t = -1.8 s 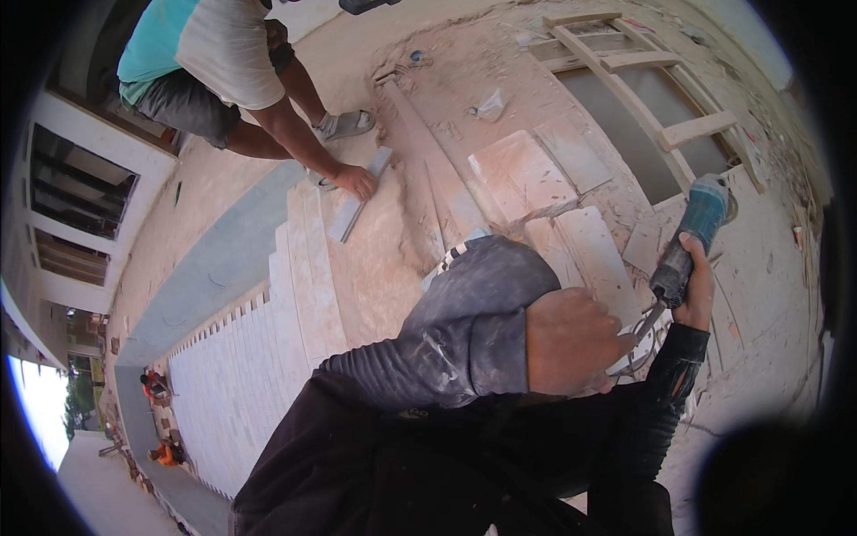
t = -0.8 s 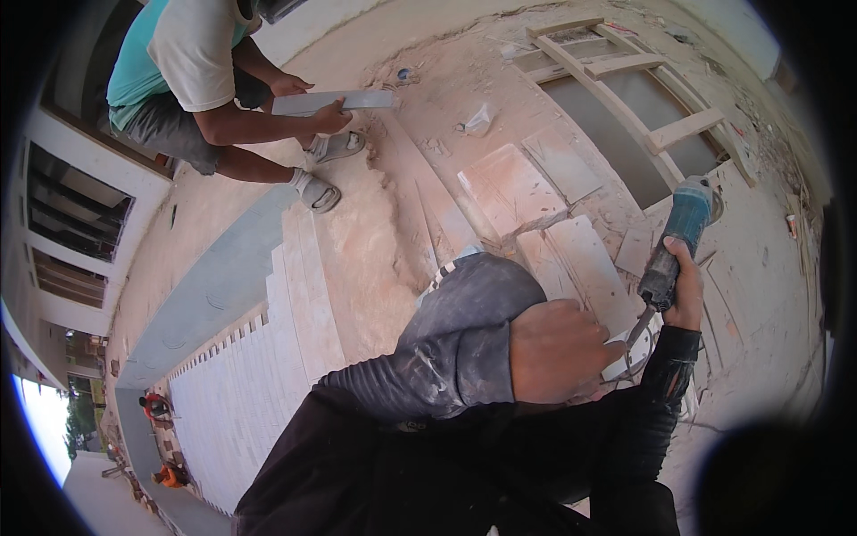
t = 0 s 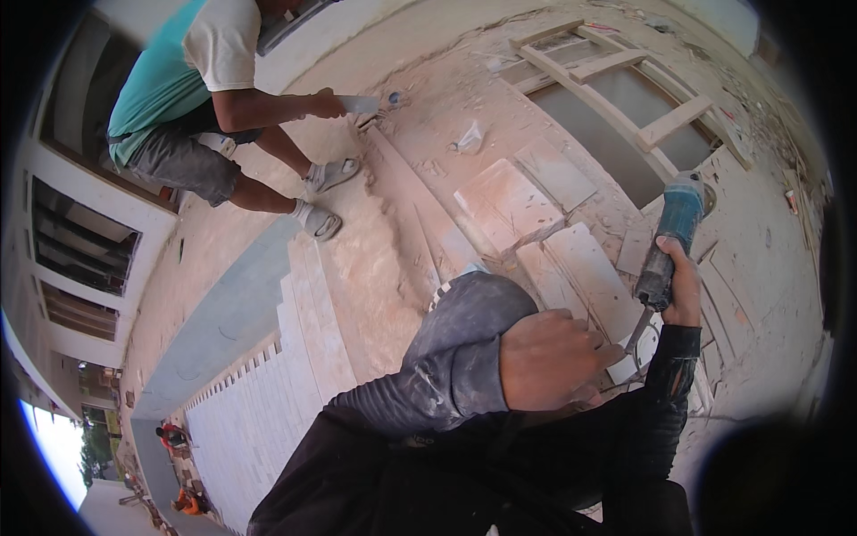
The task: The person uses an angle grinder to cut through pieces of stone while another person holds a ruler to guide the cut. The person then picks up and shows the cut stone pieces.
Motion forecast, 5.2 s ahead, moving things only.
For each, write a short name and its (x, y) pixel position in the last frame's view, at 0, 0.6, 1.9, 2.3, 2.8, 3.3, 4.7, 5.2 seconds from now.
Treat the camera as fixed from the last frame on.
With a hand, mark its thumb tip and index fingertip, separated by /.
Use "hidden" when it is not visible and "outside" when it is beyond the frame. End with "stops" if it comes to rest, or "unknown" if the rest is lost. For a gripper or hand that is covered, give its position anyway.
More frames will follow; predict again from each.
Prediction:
teal angle grinder: (675, 232) (676, 231) (615, 301) (606, 308) (608, 310) (609, 308) (614, 337) (621, 339)
blue-green rectangular stone tile: hidden hidden (480, 297) (475, 289) (468, 299) (474, 251) (564, 271) (561, 279)
left hand: (585, 400)/(609, 349) (585, 405)/(610, 352) (461, 252)/(454, 237) (474, 325)/(457, 282) (469, 336)/(443, 294) (438, 249)/(484, 262) (556, 309)/(546, 270) (527, 310)/(518, 284)
right hand: (663, 238)/(659, 241) (662, 241)/(657, 243) (593, 329)/(623, 327) (584, 333)/(619, 322) (587, 329)/(621, 320) (587, 330)/(621, 321) (593, 351)/(614, 355) (604, 354)/(611, 353)

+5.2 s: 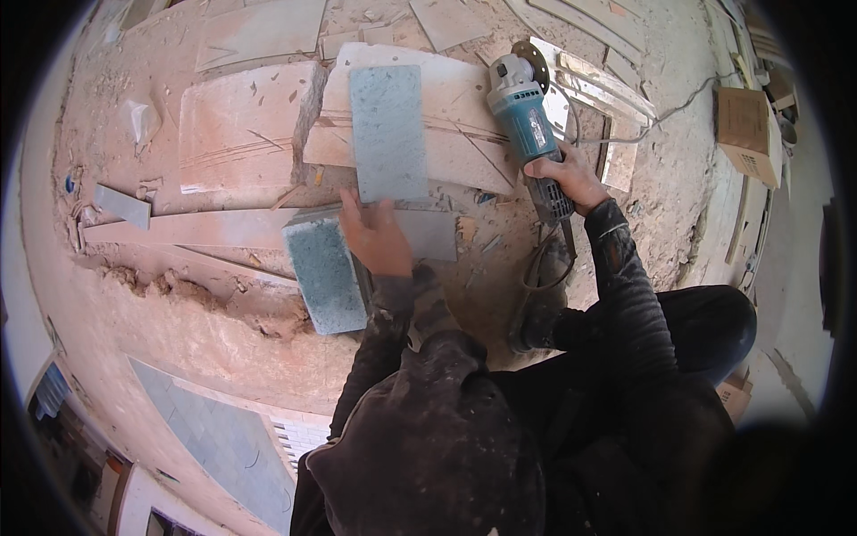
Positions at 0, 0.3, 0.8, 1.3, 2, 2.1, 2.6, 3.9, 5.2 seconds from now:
teal angle grinder: (529, 130) (534, 124) (531, 126) (531, 124) (530, 124) (533, 124) (533, 123) (536, 117) (494, 115)
blue-green rectangular stone tile: (388, 133) (406, 134) (405, 132) (402, 132) (423, 141) (426, 141) (428, 142) (394, 132) (405, 134)
left hand: (390, 203)/(346, 188) (414, 208)/(399, 192) (423, 202)/(424, 193) (412, 198)/(411, 185) (422, 217)/(416, 208) (425, 217)/(418, 205) (441, 214)/(379, 188) (399, 192)/(398, 185) (505, 238)/(504, 234)
right hand: (531, 168)/(528, 152) (538, 159)/(530, 153) (537, 159)/(525, 157) (536, 158)/(524, 157) (539, 157)/(527, 155) (539, 157)/(528, 154) (537, 155)/(527, 152) (534, 150)/(523, 153) (484, 161)/(484, 146)

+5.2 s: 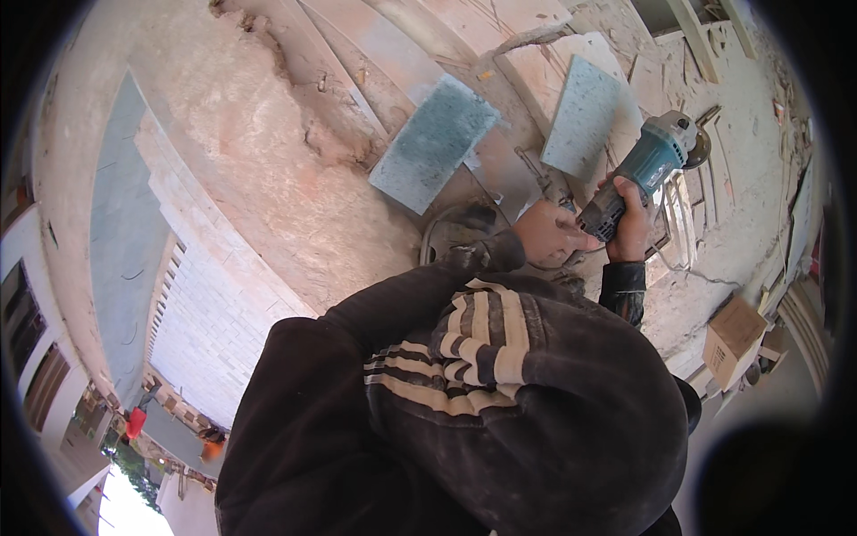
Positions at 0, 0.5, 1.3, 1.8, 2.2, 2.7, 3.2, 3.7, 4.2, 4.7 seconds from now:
teal angle grinder: (648, 165) (645, 172) (564, 150) (547, 155) (547, 150) (556, 123) (557, 156) (569, 141) (573, 137) (573, 176)
blue-green rectangular stone tile: (581, 117) (581, 117) (601, 117) (602, 122) (607, 124) (612, 125) (633, 135) (642, 141) (651, 145) (664, 158)
left hand: (591, 239)/(581, 238) (589, 226)/(582, 238) (525, 161)/(530, 154) (517, 159)/(523, 153) (513, 158)/(521, 153) (509, 152)/(518, 150) (517, 158)/(525, 153) (521, 151)/(526, 152) (519, 149)/(522, 149) (526, 148)/(524, 150)
right hand: (619, 182)/(619, 174) (615, 184)/(620, 180) (542, 195)/(561, 177) (525, 200)/(551, 174) (524, 195)/(544, 174) (541, 170)/(561, 150) (534, 199)/(552, 181) (551, 186)/(571, 164) (550, 175)/(569, 165) (557, 219)/(575, 194)

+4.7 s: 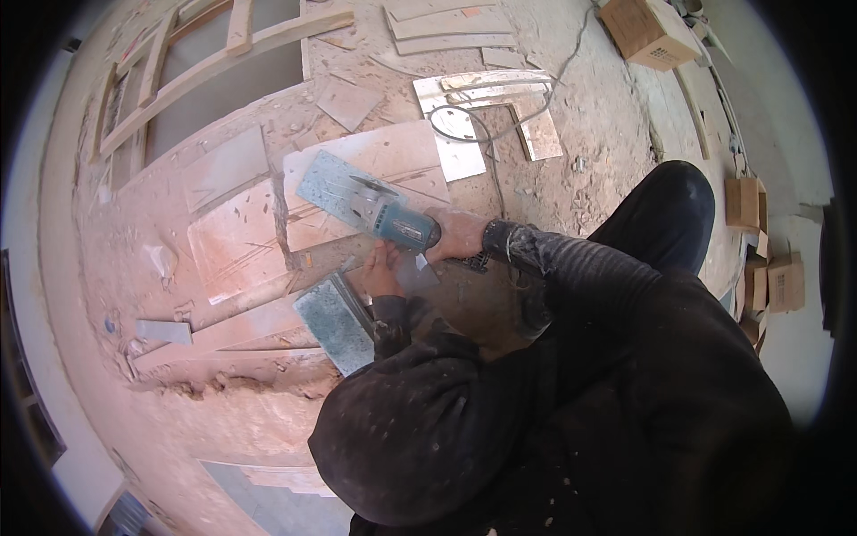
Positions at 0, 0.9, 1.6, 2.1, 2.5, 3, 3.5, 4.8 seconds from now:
teal angle grinder: (399, 224) (347, 231) (427, 210) (423, 203) (408, 191) (378, 181) (383, 177) (394, 168)
blue-green rectangular stone tile: (351, 192) (332, 186) (301, 211) (214, 268) stops
blue-green rectangular stone tile: (333, 326) (333, 326) (333, 326) (333, 326) (333, 326) (323, 328) (253, 311) (277, 274)
left hand: (376, 244)/(381, 241) (345, 253)/(350, 246) (313, 255)/(314, 251) (225, 303)/(228, 300) (260, 319)/(255, 324) (356, 329)/(306, 336) (234, 352)/(245, 283) (263, 290)/(264, 263)
right hand: (428, 257)/(421, 219) (380, 260)/(370, 224) (456, 253)/(442, 214) (451, 249)/(438, 212) (434, 233)/(425, 205) (403, 218)/(400, 200) (408, 214)/(403, 199) (417, 207)/(409, 191)

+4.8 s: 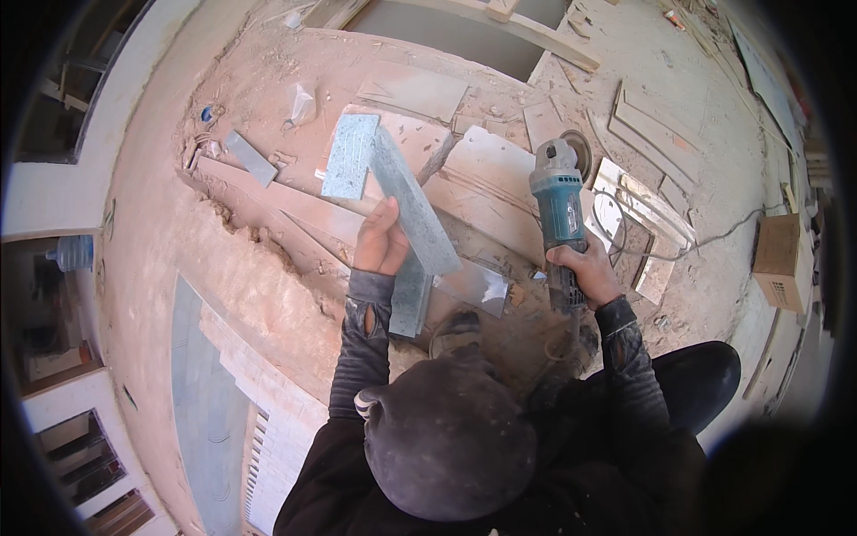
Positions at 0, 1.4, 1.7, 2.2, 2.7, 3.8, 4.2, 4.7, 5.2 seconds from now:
teal angle grinder: (560, 212) (505, 233) (461, 240) (465, 246) (464, 245) (471, 226) (477, 227) (478, 219) (496, 244)
blue-green rectangular stone tile: (411, 204) (475, 187) (485, 194) stops
left hand: (387, 204)/(404, 187) (457, 245)/(447, 240) (455, 249)/(462, 245) (462, 252)/(467, 248) (461, 254)/(466, 249) (470, 254)/(475, 250) (466, 255)/(472, 251) (470, 255)/(475, 249) (468, 248)/(473, 250)
right hand: (553, 253)/(554, 237) (499, 274)/(514, 252) (451, 277)/(476, 259) (461, 287)/(480, 268) (456, 286)/(474, 268) (461, 269)/(482, 251) (476, 269)/(494, 245) (468, 261)/(492, 244) (496, 287)/(514, 260)

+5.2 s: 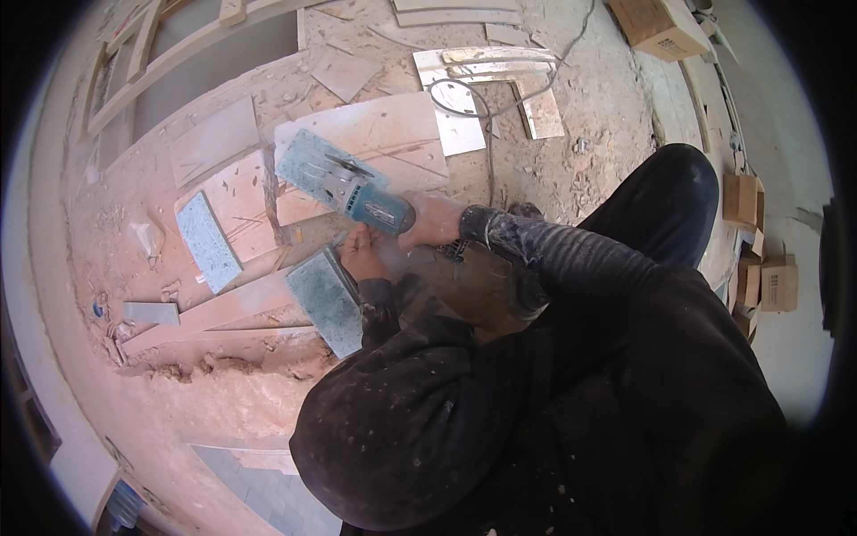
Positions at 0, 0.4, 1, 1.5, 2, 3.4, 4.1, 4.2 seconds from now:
teal angle grinder: (375, 206) (338, 215) (350, 215) (407, 214) (423, 175) (345, 106) (447, 109) (457, 100)
blue-green rectangular stone tile: (332, 170) (321, 170) (322, 167) (309, 181) (197, 246) (205, 254) hidden hidden
blue-green rectangular stone tile: (325, 303) (325, 303) (325, 303) (325, 303) (325, 303) (292, 322) (267, 316) (268, 302)
left hand: (359, 227)/(365, 224) (340, 233)/(341, 224) (341, 230)/(344, 221) (339, 218)/(337, 214) (218, 280)/(219, 275) (305, 320)/(282, 323) (230, 378)/(251, 247) (229, 377)/(253, 240)
right hand: (403, 242)/(402, 204) (370, 249)/(371, 211) (385, 245)/(380, 210) (446, 251)/(432, 207) (453, 225)/(441, 181) (377, 137)/(370, 124) (485, 154)/(462, 137) (494, 153)/(468, 131)

